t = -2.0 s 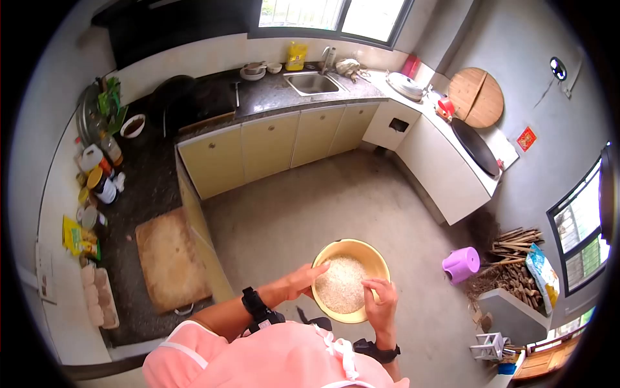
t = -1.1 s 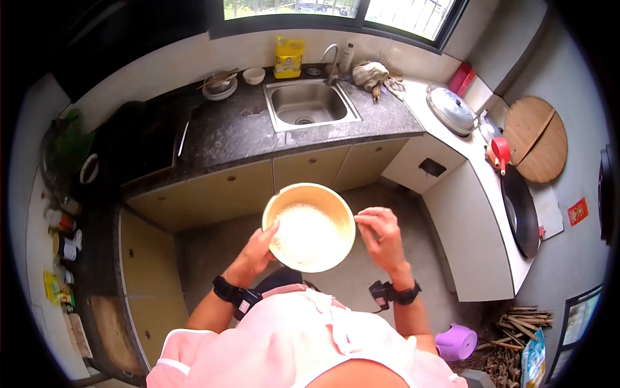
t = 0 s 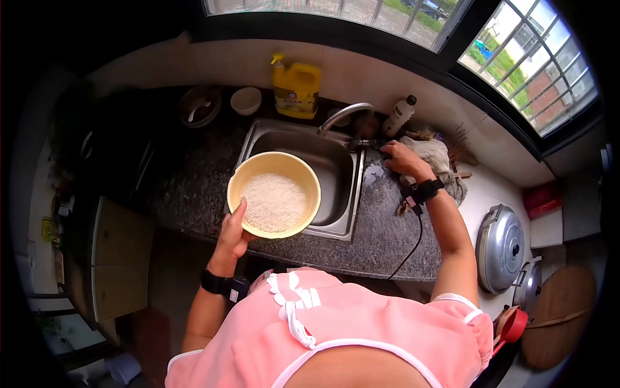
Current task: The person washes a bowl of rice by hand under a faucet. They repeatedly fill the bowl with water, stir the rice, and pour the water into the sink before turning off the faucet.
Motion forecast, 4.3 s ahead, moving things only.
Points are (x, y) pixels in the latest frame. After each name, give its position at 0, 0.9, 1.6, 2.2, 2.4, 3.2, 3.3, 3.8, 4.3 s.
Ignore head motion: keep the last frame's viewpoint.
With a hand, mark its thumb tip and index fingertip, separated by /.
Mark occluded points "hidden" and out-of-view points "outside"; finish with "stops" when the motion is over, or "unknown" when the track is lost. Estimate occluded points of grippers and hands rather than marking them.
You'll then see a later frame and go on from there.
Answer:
yellow bowl of rice: (274, 194) (306, 158) (310, 158) (309, 154) (312, 156) (316, 156) (319, 157) (323, 160) (318, 161)
left hand: (244, 200)/(254, 197) (285, 161)/(289, 165) (290, 161)/(293, 164) (289, 157)/(293, 160) (292, 158)/(295, 162) (295, 161)/(300, 162) (299, 160)/(304, 162) (300, 161)/(306, 165) (295, 161)/(303, 165)
right hand: (388, 162)/(381, 149) (375, 151)/(371, 135) (377, 149)/(378, 133) (373, 158)/(375, 143) (375, 158)/(374, 146) (330, 160)/(323, 154) (325, 157)/(321, 149) (313, 170)/(309, 160) (323, 173)/(318, 168)

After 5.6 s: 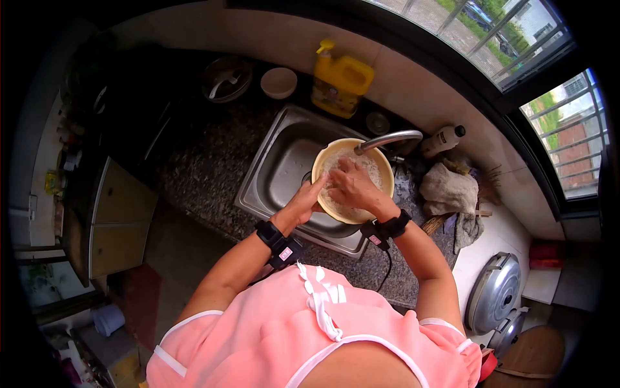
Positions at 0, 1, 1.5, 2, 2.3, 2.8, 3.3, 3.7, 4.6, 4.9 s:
right hand: (339, 189)/(332, 180) (336, 190)/(331, 178) (341, 188)/(333, 180) (334, 199)/(324, 186) (343, 179)/(340, 169) (336, 198)/(329, 187) (352, 173)/(344, 162) (338, 185)/(336, 161) (335, 198)/(326, 184) (359, 172)/(349, 157)

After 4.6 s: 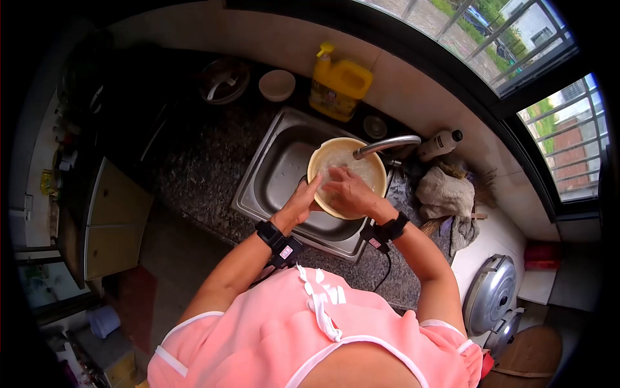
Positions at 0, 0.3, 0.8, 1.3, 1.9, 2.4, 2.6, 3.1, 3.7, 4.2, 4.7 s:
right hand: (333, 202)/(325, 188) (357, 177)/(347, 161) (334, 192)/(327, 171) (348, 195)/(342, 186) (336, 190)/(332, 185) (351, 182)/(349, 166) (341, 191)/(341, 180) (332, 190)/(327, 167) (343, 188)/(338, 181) (346, 185)/(344, 159) (325, 196)/(327, 176)

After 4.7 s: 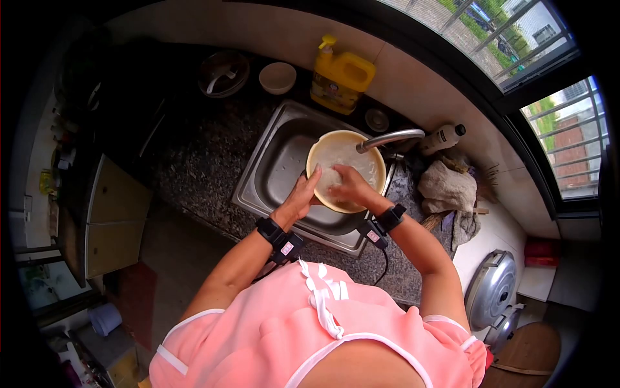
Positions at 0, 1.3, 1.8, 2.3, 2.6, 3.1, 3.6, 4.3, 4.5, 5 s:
yellow bowl of rice: (346, 172) (343, 173) (342, 173) (343, 173) (340, 174) (339, 174) (335, 178) (312, 184) (306, 185) (296, 186)
left hand: (318, 168)/(327, 170) (315, 169)/(323, 170) (315, 170)/(322, 171) (315, 171)/(323, 171) (313, 171)/(320, 171) (311, 172)/(319, 171) (307, 176)/(315, 174) (284, 186)/(293, 182) (278, 187)/(287, 184) (269, 188)/(276, 184)
right hand: (328, 190)/(330, 170) (337, 184)/(333, 177) (330, 185)/(328, 158) (338, 185)/(331, 166) (331, 189)/(326, 159) (319, 197)/(321, 160) (317, 202)/(317, 166) (327, 182)/(322, 160) (356, 172)/(351, 157) (359, 183)/(357, 172)

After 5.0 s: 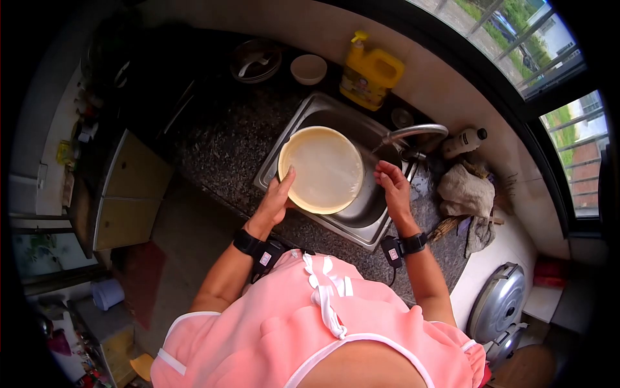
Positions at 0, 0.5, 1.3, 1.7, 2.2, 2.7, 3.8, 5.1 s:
yellow bowl of rice: (321, 170) (321, 169) (325, 165) (328, 164) (331, 161) (332, 157) (355, 152) (383, 168)
left hand: (293, 168)/(301, 167) (292, 168)/(298, 164) (297, 162)/(301, 160) (303, 160)/(302, 156) (308, 159)/(305, 151) (311, 156)/(306, 147) (333, 146)/(335, 149) (359, 161)/(364, 166)

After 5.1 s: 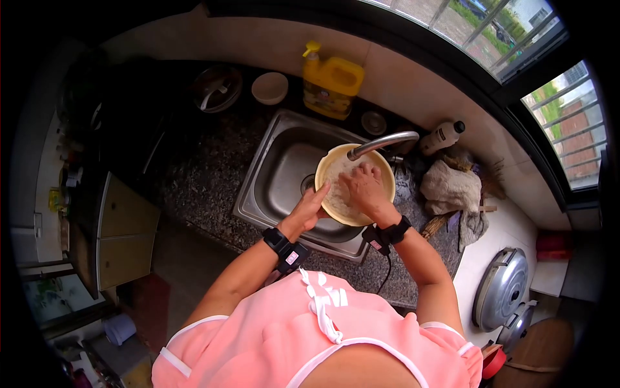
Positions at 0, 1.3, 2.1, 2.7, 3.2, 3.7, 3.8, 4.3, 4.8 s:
yellow bowl of rice: (355, 184) (351, 181) (345, 179) stops
left hand: (328, 181)/(336, 183) (323, 178)/(330, 178) (319, 179)/(326, 177) stops
right hand: (349, 187)/(344, 181) (344, 185)/(343, 185) (361, 175)/(353, 167) (344, 194)/(340, 192) (346, 199)/(341, 198) (353, 198)/(351, 198) (359, 188)/(359, 188) (365, 193)/(357, 191) (358, 183)/(354, 176)

